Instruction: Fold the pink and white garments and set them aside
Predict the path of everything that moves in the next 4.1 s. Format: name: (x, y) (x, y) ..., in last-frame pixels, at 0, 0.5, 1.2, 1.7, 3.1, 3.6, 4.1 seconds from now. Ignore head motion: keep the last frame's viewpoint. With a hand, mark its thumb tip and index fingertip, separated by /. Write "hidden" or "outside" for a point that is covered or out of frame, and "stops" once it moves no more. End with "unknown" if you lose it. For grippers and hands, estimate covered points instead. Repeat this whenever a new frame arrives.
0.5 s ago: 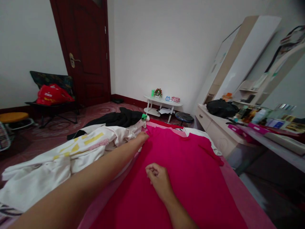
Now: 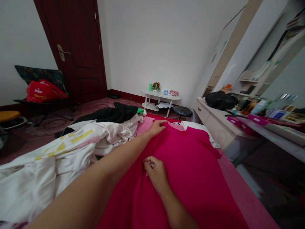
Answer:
bright pink shirt: (179, 175) (179, 188) (179, 188) (185, 179) (184, 168) (189, 175) (186, 181)
left hand: (166, 129)/(166, 123) (132, 185)/(132, 170) outside (178, 169)/(180, 166) (173, 164)/(175, 155) (174, 164)/(175, 155) (170, 158)/(169, 147)
right hand: (145, 163)/(143, 165) (165, 155)/(170, 150) unknown

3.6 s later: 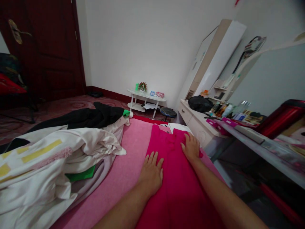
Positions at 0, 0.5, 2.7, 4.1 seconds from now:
bright pink shirt: (176, 178) (175, 186) (165, 172) (163, 184)
left hand: (163, 169)/(163, 159) (159, 163)/(158, 151) (163, 152)/(170, 152) (153, 152)/(155, 143)
right hand: (183, 143)/(184, 135) (188, 128)/(188, 126) unknown

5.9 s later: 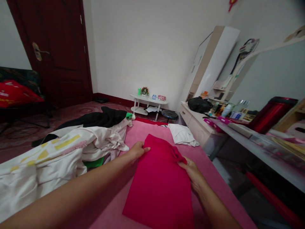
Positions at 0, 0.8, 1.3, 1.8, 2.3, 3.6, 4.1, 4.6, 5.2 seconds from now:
bright pink shirt: (161, 181) (163, 179) (158, 184) (157, 184) (168, 129) (161, 167) (158, 167) stops
left hand: (153, 150)/(151, 152) (160, 157)/(164, 154) (162, 154)/(165, 147) (155, 145)/(155, 143) (152, 140)/(161, 140) (138, 159)/(143, 155) (136, 171)/(146, 156) (134, 173)/(150, 154) (146, 173)/(149, 150)
right hand: (175, 161)/(174, 157) (173, 156)/(174, 147) (161, 151)/(163, 144) (170, 149)/(172, 149) (187, 147)/(185, 144) (132, 200)/(130, 181) (158, 156)/(155, 156) (164, 155)/(160, 156) (163, 155)/(161, 155)

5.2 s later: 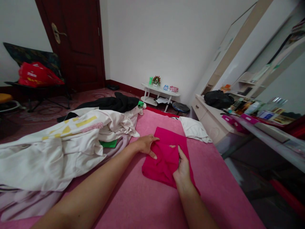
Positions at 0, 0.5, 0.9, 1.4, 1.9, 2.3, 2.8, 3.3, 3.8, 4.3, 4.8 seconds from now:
bright pink shirt: (169, 158) (171, 159) (169, 154) (170, 160) (173, 158) (177, 154) (181, 142) (199, 118) (194, 128) stops
left hand: (156, 160)/(160, 139) (153, 139)/(156, 139) (153, 143)/(156, 141) (156, 147)/(150, 142) (167, 154)/(165, 153) (165, 147)/(169, 143) (157, 145)/(163, 145) stops
right hand: (176, 146)/(173, 146) (144, 178)/(134, 171) (158, 172)/(154, 159) (179, 156)/(184, 154) (178, 151)/(182, 155) (172, 156)/(175, 145) (185, 144)/(185, 134) (199, 119)/(200, 115) (210, 127)/(212, 127) (212, 134)/(212, 130) (190, 134)/(193, 130)

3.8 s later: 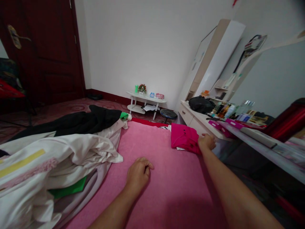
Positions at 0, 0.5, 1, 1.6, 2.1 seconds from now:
bright pink shirt: (185, 138) (186, 137) (187, 139) (190, 143) (190, 143)
left hand: (146, 168)/(153, 169) (146, 169)/(153, 169) (146, 169)/(152, 169) (151, 179)/(155, 173) outside
right hand: (201, 136)/(202, 135) (203, 142)/(202, 138) (182, 145)/(184, 140) (165, 167)/(171, 159) (164, 173)/(167, 162)

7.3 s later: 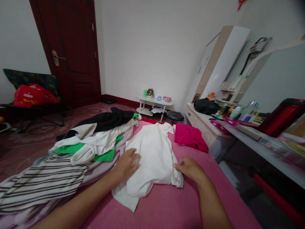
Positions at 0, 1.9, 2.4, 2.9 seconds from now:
white shirt with yellow print: (150, 159) (142, 178) (156, 184) (154, 188)
left hand: (139, 164)/(141, 157) (136, 165)/(138, 150) (136, 166)/(132, 146) (127, 180)/(131, 176)
right hand: (174, 164)/(180, 168) (169, 151)/(167, 156) (181, 151)/(182, 150) (174, 165)/(171, 161)

